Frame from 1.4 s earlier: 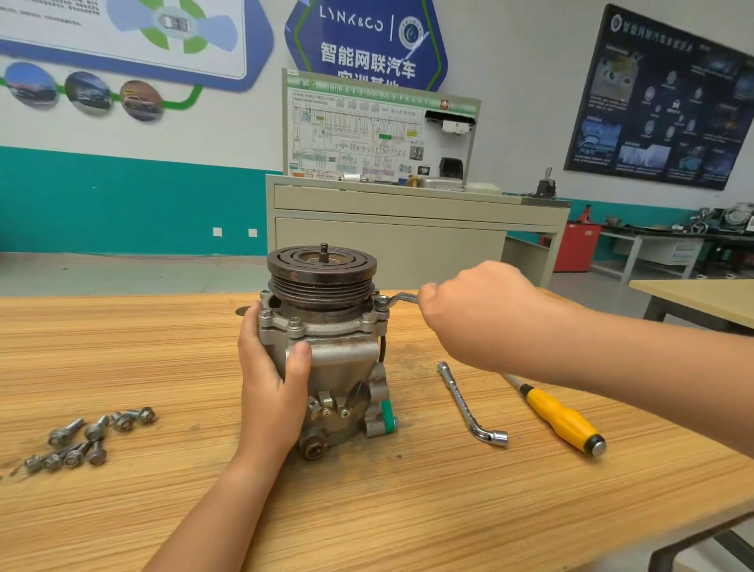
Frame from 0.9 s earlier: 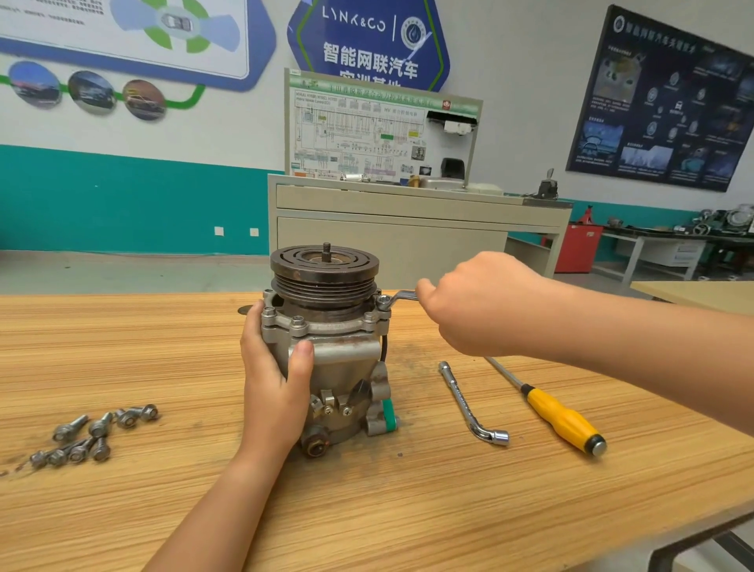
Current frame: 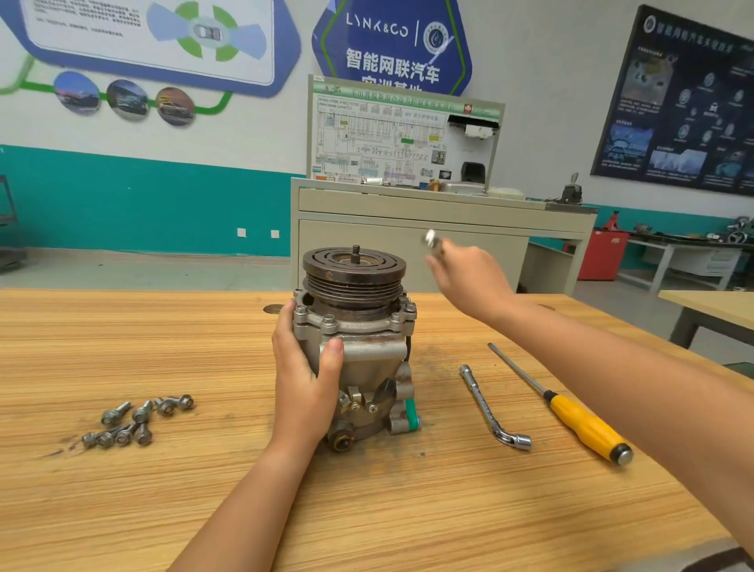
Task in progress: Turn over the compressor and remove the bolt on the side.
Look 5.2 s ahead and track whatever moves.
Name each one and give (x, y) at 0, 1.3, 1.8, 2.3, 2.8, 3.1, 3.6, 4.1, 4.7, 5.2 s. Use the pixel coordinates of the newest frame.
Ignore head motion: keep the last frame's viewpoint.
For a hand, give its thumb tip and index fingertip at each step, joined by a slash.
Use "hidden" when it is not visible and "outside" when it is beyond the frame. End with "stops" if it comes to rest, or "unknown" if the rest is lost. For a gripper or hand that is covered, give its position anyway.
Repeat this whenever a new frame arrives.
offset ring wrench: (443, 259) (406, 275) (481, 309) (479, 322) (449, 283) (412, 269) (491, 309) (488, 311) (460, 291) (437, 281)
right hand: (432, 255)/(423, 245) (410, 268)/(393, 268) (459, 306)/(454, 297) (494, 325)/(448, 279) (456, 279)/(439, 278) (414, 267)/(399, 258) (469, 300)/(454, 294) (472, 322)/(448, 305) (459, 298)/(453, 303) (450, 277)/(432, 277)

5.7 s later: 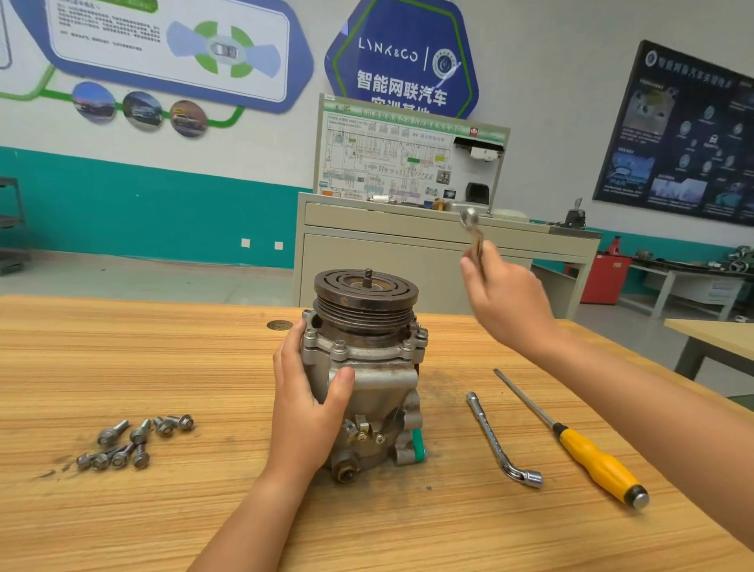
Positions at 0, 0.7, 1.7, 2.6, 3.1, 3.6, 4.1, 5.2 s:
offset ring wrench: (481, 262) (504, 339) (502, 335) (497, 313) (428, 298) (499, 339) stops
right hand: (460, 257)/(461, 261) (484, 324)/(464, 314) (478, 329)/(485, 338) (494, 312)/(479, 312) (433, 290)/(418, 289) (483, 330)/(471, 324) (495, 342)/(483, 332) (486, 342)/(478, 339)

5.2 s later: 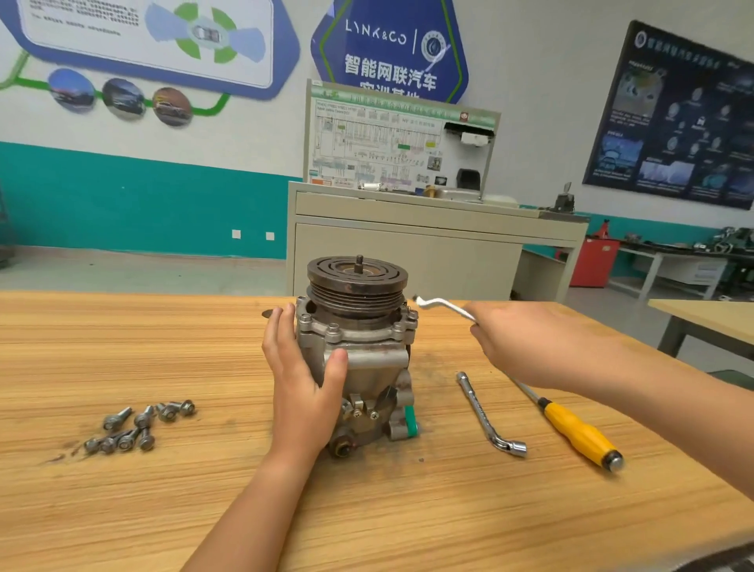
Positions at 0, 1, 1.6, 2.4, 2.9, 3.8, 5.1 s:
offset ring wrench: (487, 322) (416, 283) (482, 330) (488, 314) (411, 287) (475, 323) (469, 303)
right hand: (473, 322)/(465, 320) (426, 286)/(410, 281) (477, 327)/(457, 313) (478, 308)/(437, 283) (436, 292)/(412, 283) (471, 326)/(444, 308) (466, 316)/(461, 308)

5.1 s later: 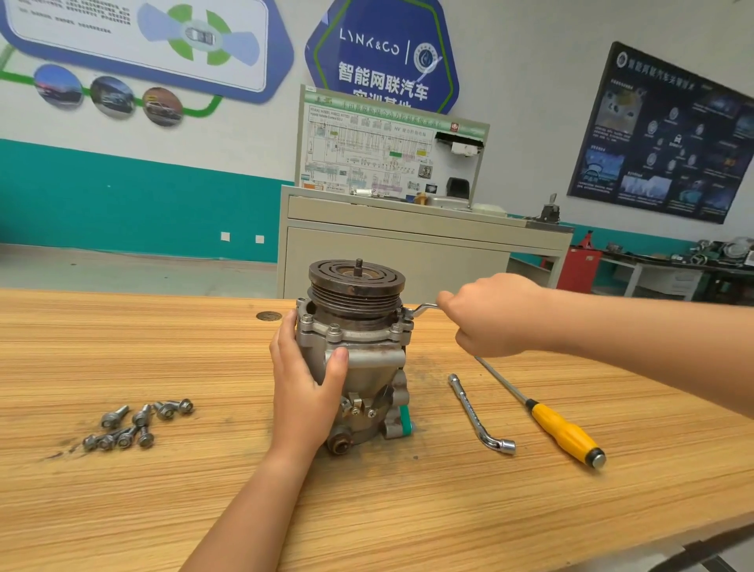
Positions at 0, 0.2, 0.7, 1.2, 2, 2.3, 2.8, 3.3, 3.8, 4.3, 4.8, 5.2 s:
offset ring wrench: (463, 307) (462, 309) (409, 290) (472, 306) (468, 312) (402, 288) (473, 308) (483, 311) (460, 304) (468, 305) (436, 376) (461, 366)
left hand: (340, 348)/(295, 302) (340, 348)/(295, 302) (342, 351)/(295, 301) (340, 349)/(293, 300) (340, 352)/(295, 301) (343, 352)/(297, 301) (342, 351)/(297, 302) (340, 349)/(294, 302) (342, 350)/(296, 300) (343, 349)/(296, 300) (424, 287)/(437, 254) (412, 312)/(415, 314)
right hand: (460, 318)/(455, 311) (456, 316)/(453, 314) (420, 295)/(394, 287) (465, 306)/(454, 303) (465, 309)/(448, 308) (415, 292)/(393, 287) (452, 300)/(451, 302) (454, 309)/(445, 313) (458, 304)/(455, 307) (458, 291)/(447, 289) (417, 373)/(423, 396) (444, 360)/(435, 380)

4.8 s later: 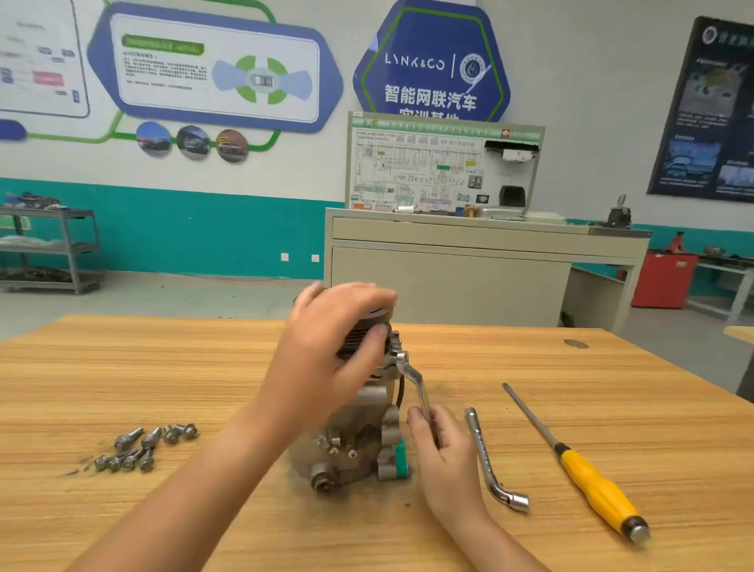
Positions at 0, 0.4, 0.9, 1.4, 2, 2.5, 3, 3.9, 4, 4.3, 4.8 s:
offset ring wrench: (429, 415) (461, 404) (465, 399) (463, 397) (448, 399) (440, 404) (437, 411) (439, 400) (437, 398) (438, 402) (453, 381)
long dark bolt: (401, 356) (400, 352) (286, 236) (56, 464) (87, 458) (112, 453) stops
left hand: (387, 323)/(402, 287) (405, 343)/(412, 344) (284, 246)/(284, 234) (70, 454)/(58, 457) (126, 384)/(128, 355) (276, 298)/(321, 317) (302, 310)/(333, 327) (272, 329)/(300, 327) (275, 330)/(302, 326) (259, 340)/(299, 334) (265, 337)/(298, 334)
right hand: (409, 410)/(410, 438) (442, 396)/(430, 419) (449, 394)/(434, 414) (449, 394)/(432, 412) (435, 398)/(416, 411) (402, 418)/(417, 436) (420, 415)/(419, 442) (429, 402)/(410, 397) (427, 409)/(403, 393) (423, 394)/(408, 345) (430, 380)/(414, 343)

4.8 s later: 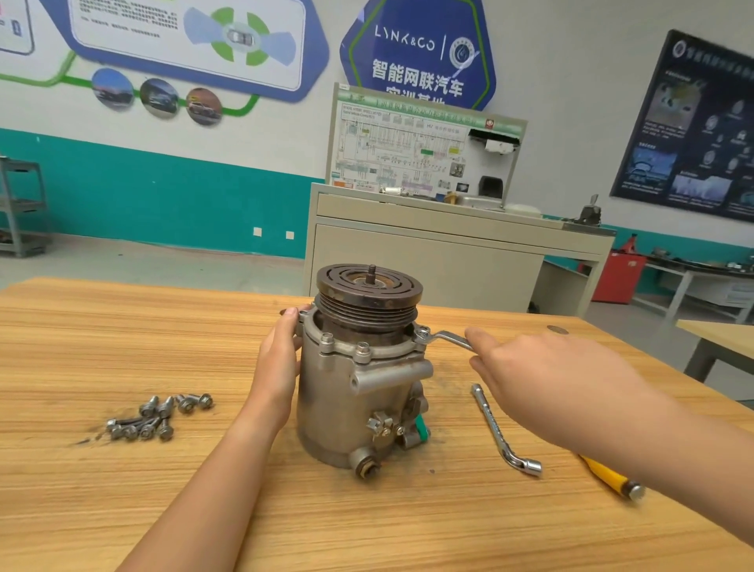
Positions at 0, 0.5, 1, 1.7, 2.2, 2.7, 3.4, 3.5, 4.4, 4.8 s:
metal compressor with pulley: (362, 370) (361, 370) (361, 369) (362, 367) (363, 368) (361, 367) (363, 367) (364, 366) (376, 363) (377, 362)
offset ring wrench: (492, 355) (472, 318) (503, 283) (518, 356) (447, 303) (501, 306) (497, 357) (497, 355) (509, 331) (428, 294)
left hand: (290, 308)/(324, 306) (273, 302)/(318, 305) (286, 307)/(325, 314) (291, 310)/(322, 308) (287, 306)/(328, 307) (291, 312)/(325, 311) (379, 413)/(292, 307) (374, 408)/(295, 310) (396, 399)/(308, 323) (404, 396)/(310, 327)
right hand: (470, 354)/(452, 318) (460, 314)/(456, 312) (485, 288)/(472, 274) (498, 355)/(468, 309) (454, 301)/(436, 297) (487, 312)/(473, 287) (492, 349)/(457, 319) (490, 342)/(457, 315) (486, 331)/(484, 317) (442, 292)/(418, 287)

